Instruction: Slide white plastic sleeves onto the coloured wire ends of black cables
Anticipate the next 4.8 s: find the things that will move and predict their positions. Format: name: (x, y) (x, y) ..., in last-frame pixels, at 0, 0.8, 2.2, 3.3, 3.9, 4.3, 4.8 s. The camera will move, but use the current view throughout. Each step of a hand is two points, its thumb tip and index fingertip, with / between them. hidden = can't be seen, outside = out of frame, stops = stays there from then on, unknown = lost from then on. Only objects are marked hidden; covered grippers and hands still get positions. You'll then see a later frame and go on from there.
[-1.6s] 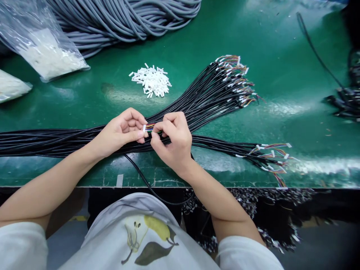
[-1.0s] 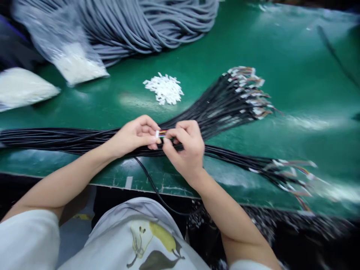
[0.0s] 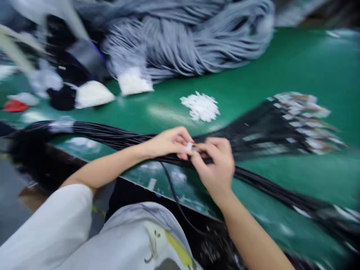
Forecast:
black cable with coloured wire ends: (196, 148) (189, 148) (185, 156) outside outside (306, 233) (306, 233)
left hand: (193, 155)/(189, 144) (198, 154)/(190, 144) (190, 140)/(189, 137) (183, 158)/(206, 136) unknown
right hand: (196, 151)/(194, 154) (200, 151)/(197, 154) (193, 160)/(188, 147) outside outside outside (294, 228)/(283, 218)

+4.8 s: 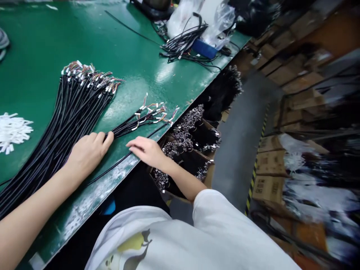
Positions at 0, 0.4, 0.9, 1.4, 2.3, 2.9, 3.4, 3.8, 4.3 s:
black cable with coloured wire ends: hidden hidden (115, 78) (88, 118) (34, 196) (40, 172) (52, 175) (53, 175) (46, 186)
left hand: (103, 142)/(106, 137) (116, 136)/(116, 138) (99, 132)/(99, 128) (117, 203)/(123, 202) (34, 192)/(38, 196) (22, 178)/(25, 176) (31, 179)/(27, 186) (33, 184)/(28, 191) (27, 177)/(26, 182)
right hand: (130, 147)/(126, 147) (122, 140)/(119, 140) (140, 123)/(127, 114) unknown

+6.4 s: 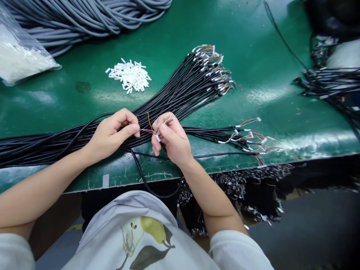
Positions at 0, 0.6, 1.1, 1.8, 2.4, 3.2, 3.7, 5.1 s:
black cable with coloured wire ends: (157, 137) (154, 133) (155, 137) (151, 140) (150, 137) (152, 133) (145, 123) (147, 126)
left hand: (141, 125)/(136, 129) (145, 130)/(137, 130) (146, 129)/(137, 126) (144, 133)/(150, 125) (143, 129)/(133, 128) (143, 126)/(137, 130) (137, 120)/(132, 123) (129, 96)/(131, 96)
right hand: (157, 122)/(160, 126) (148, 130)/(153, 130) (150, 125)/(152, 129) (146, 128)/(149, 131) (139, 139)/(147, 136) (147, 132)/(149, 135) (135, 121)/(140, 125) (133, 131)/(138, 126)

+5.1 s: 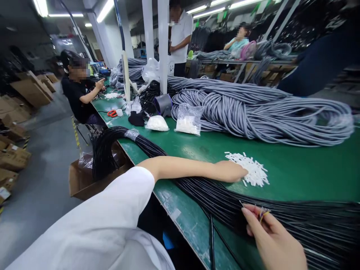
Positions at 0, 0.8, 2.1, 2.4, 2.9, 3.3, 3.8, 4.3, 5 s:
black cable with coloured wire ends: (259, 219) (263, 226) (256, 221) (254, 221) (255, 221) (260, 221) (249, 212) (264, 220) outside
small white plastic sleeve: hidden (241, 198) (242, 210) (240, 210) (241, 209) (240, 208) (229, 189) (246, 204) (324, 246)
left hand: (238, 177)/(239, 178) (244, 204)/(244, 194) (247, 216)/(242, 209) (248, 218)/(241, 211) (244, 212)/(237, 205) (246, 211)/(237, 207) (237, 195)/(227, 186) (245, 202)/(242, 201) outside
right hand: (242, 209)/(243, 208) (242, 212)/(242, 211) (253, 215)/(249, 219) (250, 215)/(247, 220) (248, 213)/(247, 218) (265, 204)/(253, 206) (250, 199)/(253, 203) (258, 217)/(265, 209) outside

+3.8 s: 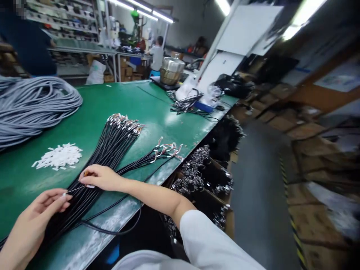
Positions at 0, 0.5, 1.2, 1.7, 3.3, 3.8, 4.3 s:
black cable with coloured wire ends: (87, 185) (96, 177) (124, 154) outside hidden hidden hidden
small white plastic sleeve: (64, 194) (83, 184) (113, 155) hidden hidden hidden hidden
left hand: (67, 193)/(64, 192) (73, 191)/(76, 188) outside unknown
right hand: (75, 183)/(80, 181) (93, 181)/(90, 172) (120, 161)/(123, 151) outside/(86, 264) unknown

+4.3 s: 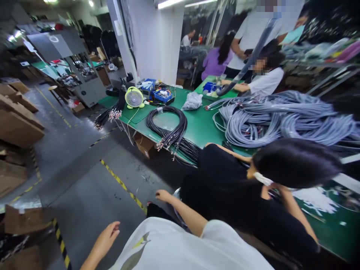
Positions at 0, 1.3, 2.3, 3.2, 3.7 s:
left hand: (116, 230)/(118, 225) (146, 113)/(145, 115) (146, 116)/(145, 119) stops
right hand: (146, 186)/(147, 184) (167, 100)/(166, 100) (172, 96)/(171, 99) (171, 97)/(171, 100) (173, 92)/(174, 95)

